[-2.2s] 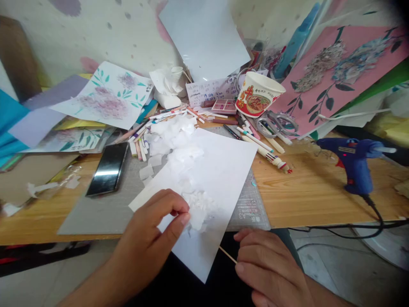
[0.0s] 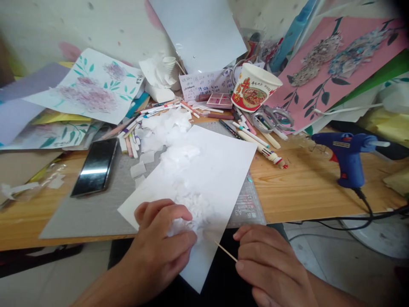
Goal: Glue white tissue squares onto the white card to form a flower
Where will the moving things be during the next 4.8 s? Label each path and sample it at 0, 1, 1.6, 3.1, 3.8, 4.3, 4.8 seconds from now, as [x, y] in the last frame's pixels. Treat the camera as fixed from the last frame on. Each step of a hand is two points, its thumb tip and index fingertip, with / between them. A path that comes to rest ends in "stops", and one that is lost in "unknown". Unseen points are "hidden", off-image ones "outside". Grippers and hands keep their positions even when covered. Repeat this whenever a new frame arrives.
wooden craft stick: hidden [224, 260] [222, 262] [243, 268] [235, 263] [230, 261] [234, 242]
white card with tissue flower: [200, 186] [200, 186] [200, 186] [200, 186] [200, 186] [200, 186] [198, 194]
left hand: [181, 233]/[194, 241] [164, 174]/[163, 179] [153, 175]/[157, 164] [192, 223]/[196, 231] [181, 231]/[196, 238] [156, 221]/[163, 221] [156, 208]/[157, 191]

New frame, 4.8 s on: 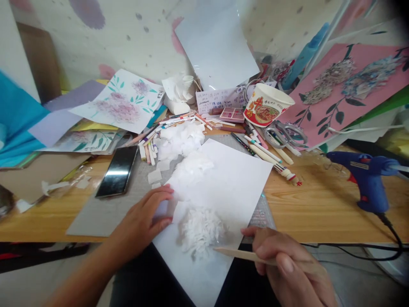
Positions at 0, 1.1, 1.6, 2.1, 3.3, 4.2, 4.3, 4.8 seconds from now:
wooden craft stick: [251, 257] [242, 209] [256, 228] [201, 253] [197, 247] [194, 247] [196, 251] [203, 254]
white card with tissue flower: [211, 205] [206, 193] [209, 188] stops
white tissue square: hidden [168, 188] [177, 241] [183, 235] [182, 227] hidden hidden hidden
white tissue square: hidden hidden hidden hidden hidden [186, 189] [189, 211] [184, 232]
left hand: [170, 214]/[173, 198] [160, 182]/[160, 187] [164, 235]/[160, 246] [172, 230]/[171, 239] [170, 229]/[177, 236] [179, 184]/[182, 189] [178, 201]/[184, 206] [171, 225]/[183, 231]
right hand: [282, 256]/[259, 259] [256, 197]/[243, 206] [276, 227]/[259, 228] [215, 289]/[208, 273] [210, 285]/[204, 273] [204, 286]/[198, 273] [207, 288]/[198, 275] [221, 290]/[212, 281]

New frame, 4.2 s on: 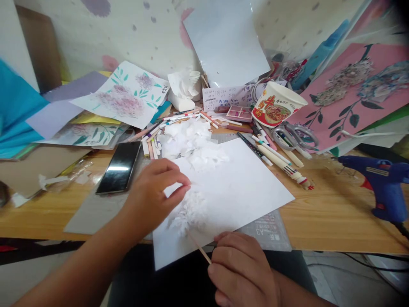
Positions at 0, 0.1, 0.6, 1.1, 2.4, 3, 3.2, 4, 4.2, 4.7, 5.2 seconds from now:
wooden craft stick: [204, 253] [206, 257] [215, 262] [199, 249] [240, 256] [233, 270] [232, 274] [238, 273] [239, 273] [220, 260] [205, 253]
white tissue square: [194, 189] [197, 213] [191, 235] [189, 229] hidden hidden hidden hidden hidden hidden hidden
white tissue square: hidden hidden hidden hidden [178, 202] [190, 235] [189, 237] [193, 238] [195, 239] [194, 238] [194, 231]
left hand: [186, 184]/[188, 189] [185, 202]/[191, 207] [177, 227]/[189, 234] [180, 225]/[184, 233] [173, 192]/[170, 196] [181, 229]/[190, 230] [183, 231]/[188, 228] [186, 235]/[188, 229] [182, 228]/[185, 237] [182, 228]/[185, 237] [181, 227]/[193, 231]
right hand: [218, 299]/[207, 281] [221, 302]/[208, 284] [240, 306]/[226, 293] [204, 273]/[201, 273] [266, 280]/[243, 269] outside/[245, 302] outside [260, 296]/[249, 304] [264, 298]/[253, 301] [241, 292]/[226, 286] [213, 273]/[204, 276]

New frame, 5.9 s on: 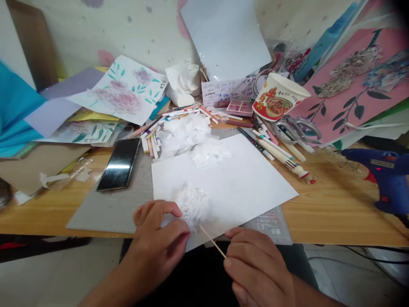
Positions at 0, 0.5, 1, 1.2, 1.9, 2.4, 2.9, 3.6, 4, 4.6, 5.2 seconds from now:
wooden craft stick: [219, 249] [222, 251] [225, 252] [227, 252] [228, 252] [250, 263] [225, 258] [219, 233] [226, 243] [238, 260] [214, 246]
white tissue square: hidden hidden hidden hidden [191, 172] [198, 231] [199, 229] [194, 224] [203, 231] [198, 233] [195, 224]
left hand: [179, 227]/[187, 235] [193, 169]/[196, 158] [196, 162]/[194, 159] [207, 165]/[201, 161] [184, 166]/[184, 172] [187, 212]/[186, 220] [188, 213]/[189, 219] [183, 220]/[188, 222] [189, 228]/[190, 227] [183, 223]/[190, 230] [184, 223]/[191, 227]

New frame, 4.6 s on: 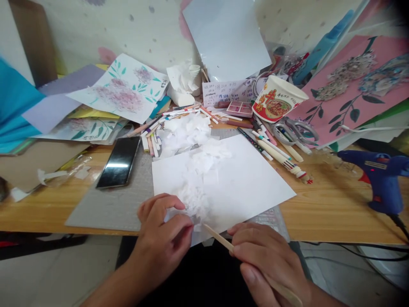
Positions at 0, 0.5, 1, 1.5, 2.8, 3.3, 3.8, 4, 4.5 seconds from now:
wooden craft stick: [238, 254] [214, 241] [246, 253] [249, 248] [261, 225] [264, 227] [266, 229] [263, 231] [261, 234]
white tissue square: [198, 229] [195, 221] hidden hidden hidden hidden hidden hidden hidden
left hand: [183, 219]/[190, 226] [184, 220]/[191, 224] [180, 222]/[186, 228] [175, 231]/[189, 225] [174, 175]/[176, 176] [207, 156]/[210, 148] [198, 149]/[200, 152] [194, 156]/[198, 155] [201, 161]/[203, 160]
right hand: [244, 264]/[232, 261] [223, 250]/[210, 251] [251, 259]/[237, 250] [257, 256]/[238, 247] [281, 227]/[263, 227] unknown

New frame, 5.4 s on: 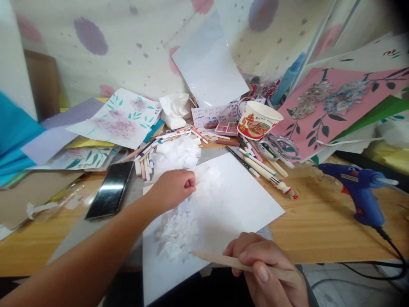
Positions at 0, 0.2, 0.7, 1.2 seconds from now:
wooden craft stick: [243, 265] [245, 265] [247, 268] [198, 278]
white tissue square: [194, 192] [192, 195] [187, 251] [182, 253]
left hand: [192, 189]/[191, 192] [189, 187]/[186, 189] [178, 250]/[174, 256] [174, 249]/[176, 255]
right hand: [261, 270]/[243, 266] [262, 267]/[245, 266] [263, 264]/[246, 264] [205, 287]/[194, 293]

